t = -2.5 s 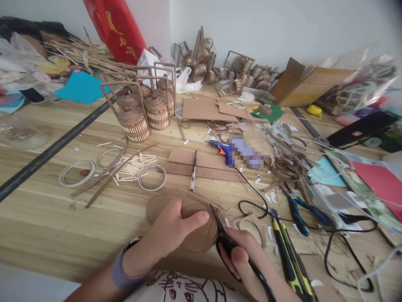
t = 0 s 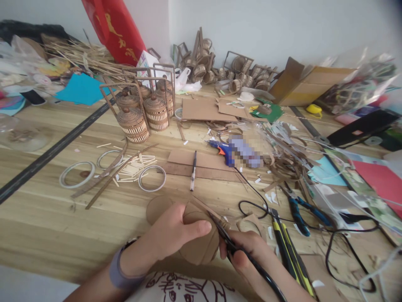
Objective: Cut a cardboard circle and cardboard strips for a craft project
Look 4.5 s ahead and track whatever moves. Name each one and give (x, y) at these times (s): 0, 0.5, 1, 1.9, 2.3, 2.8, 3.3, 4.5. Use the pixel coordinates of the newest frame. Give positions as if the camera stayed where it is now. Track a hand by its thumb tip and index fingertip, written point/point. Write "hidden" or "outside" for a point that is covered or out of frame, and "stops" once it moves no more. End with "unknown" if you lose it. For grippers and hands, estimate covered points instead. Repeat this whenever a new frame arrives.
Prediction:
brown cardboard circle: (200, 238) (197, 220) (196, 223) (196, 226) (197, 228) (197, 229) stops
left hand: (213, 222)/(215, 223) (208, 206)/(206, 205) (206, 209)/(202, 207) (207, 211)/(204, 209) (208, 213)/(201, 207) (209, 217)/(207, 216) (208, 216)/(205, 217) (211, 219)/(211, 217)
right hand: (237, 255)/(232, 265) (225, 248)/(215, 250) (228, 252)/(210, 212) (232, 249)/(222, 260) (235, 254)/(225, 269) (217, 247)/(207, 224) (219, 246)/(204, 226) (224, 257)/(220, 259)

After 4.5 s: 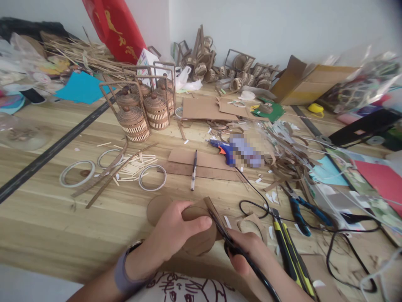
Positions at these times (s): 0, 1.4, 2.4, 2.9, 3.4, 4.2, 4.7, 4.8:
black-handled scissors: (234, 247) (233, 245) (253, 224) (243, 212) (245, 251) (239, 249) stops
brown cardboard circle: (199, 232) (199, 233) (195, 226) (194, 232) (198, 233) (199, 239) stops
cardboard corner offcut with thin tail: hidden hidden (217, 221) (206, 202) (208, 205) (211, 209) stops
left hand: (212, 219)/(212, 217) (210, 222)/(208, 217) (209, 212)/(205, 208) (211, 218)/(208, 212) (214, 222)/(212, 215) (215, 227)/(213, 221) stops
right hand: (226, 257)/(221, 260) (229, 254)/(206, 223) (227, 223)/(229, 222) (220, 210)/(221, 211) (252, 267)/(237, 267) (230, 273)/(222, 256) (225, 269)/(225, 260) (224, 267)/(226, 263)

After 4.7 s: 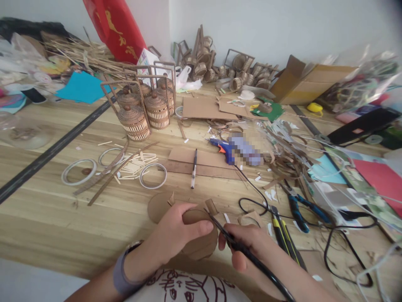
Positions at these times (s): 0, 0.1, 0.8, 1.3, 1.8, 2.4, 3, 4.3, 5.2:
brown cardboard circle: (200, 236) (200, 237) (200, 238) (198, 226) (198, 228) (198, 231) (198, 233) (197, 235) (198, 239)
cardboard corner offcut with thin tail: (211, 207) (211, 207) (213, 211) (214, 209) (214, 211) (215, 213) (216, 216) (218, 218) (217, 222)
left hand: (214, 225)/(212, 219) (214, 225)/(213, 220) (215, 228)/(213, 221) (212, 214)/(209, 213) (211, 217)/(208, 216) (212, 218)/(209, 220) (212, 222)/(206, 214) (209, 219)/(210, 221) (211, 223)/(212, 225)
right hand: (225, 261)/(224, 255) (224, 260)/(226, 257) (226, 259)/(228, 260) (217, 247)/(220, 251) (222, 253)/(218, 250) (225, 248)/(223, 256) (227, 251)/(228, 261) (236, 257)/(224, 261) (232, 260)/(229, 267)

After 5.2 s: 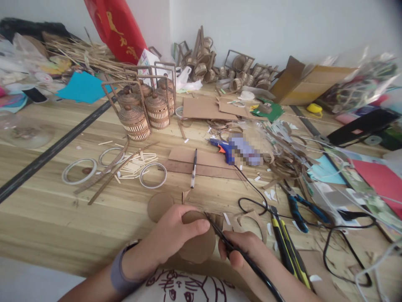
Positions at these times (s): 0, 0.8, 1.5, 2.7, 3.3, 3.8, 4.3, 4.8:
brown cardboard circle: (197, 237) (197, 241) (196, 243) (198, 222) (197, 227) (196, 230) (195, 232) (194, 233)
cardboard corner offcut with thin tail: (217, 221) (217, 225) (217, 228) (214, 213) (189, 193) stops
left hand: (211, 222)/(212, 224) (211, 227)/(209, 226) (213, 232)/(206, 234) (212, 215)/(208, 211) (211, 218)/(208, 215) (212, 220)/(207, 217) stops
right hand: (231, 258)/(229, 265) (230, 267)/(230, 272) (230, 267)/(232, 268) (223, 251)/(223, 253) (229, 257)/(222, 260) (227, 255)/(227, 263) (226, 260)/(230, 266) (222, 263)/(223, 264)

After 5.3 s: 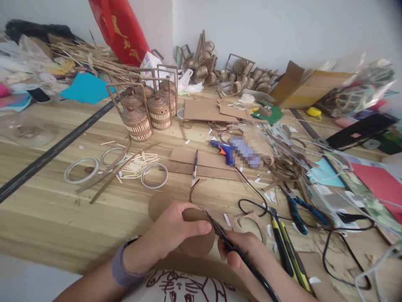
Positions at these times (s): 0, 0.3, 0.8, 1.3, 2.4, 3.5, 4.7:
black-handled scissors: (230, 245) (231, 247) (230, 246) (232, 248) (228, 251) (197, 263) (186, 248)
brown cardboard circle: (197, 234) (197, 235) (198, 236) (198, 239) (190, 239) (162, 208) hidden
left hand: (215, 227)/(209, 223) (215, 229)/(211, 224) (215, 230)/(211, 228) (216, 235)/(210, 226) (211, 239)/(202, 234) (162, 222)/(160, 212) (186, 205)/(191, 210)
right hand: (229, 260)/(227, 265) (230, 263)/(228, 266) (229, 261)/(227, 264) (232, 266)/(232, 267) (224, 264)/(227, 266) (195, 263)/(202, 258) (182, 259)/(188, 240)

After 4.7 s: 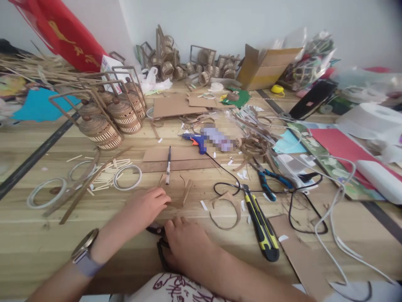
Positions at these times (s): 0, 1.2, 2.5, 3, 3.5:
black-handled scissors: (162, 242) (172, 234) stops
cardboard corner offcut with thin tail: (185, 195) (176, 198) hidden hidden hidden
ring-shaped cardboard scrap: (225, 211) (205, 207) hidden outside hidden
left hand: (162, 201)/(168, 205) (164, 226)/(167, 227) (196, 271)/(204, 264) (191, 282)/(197, 274) (189, 278)/(193, 273)
right hand: (163, 253)/(169, 234) (197, 202)/(198, 200) unknown

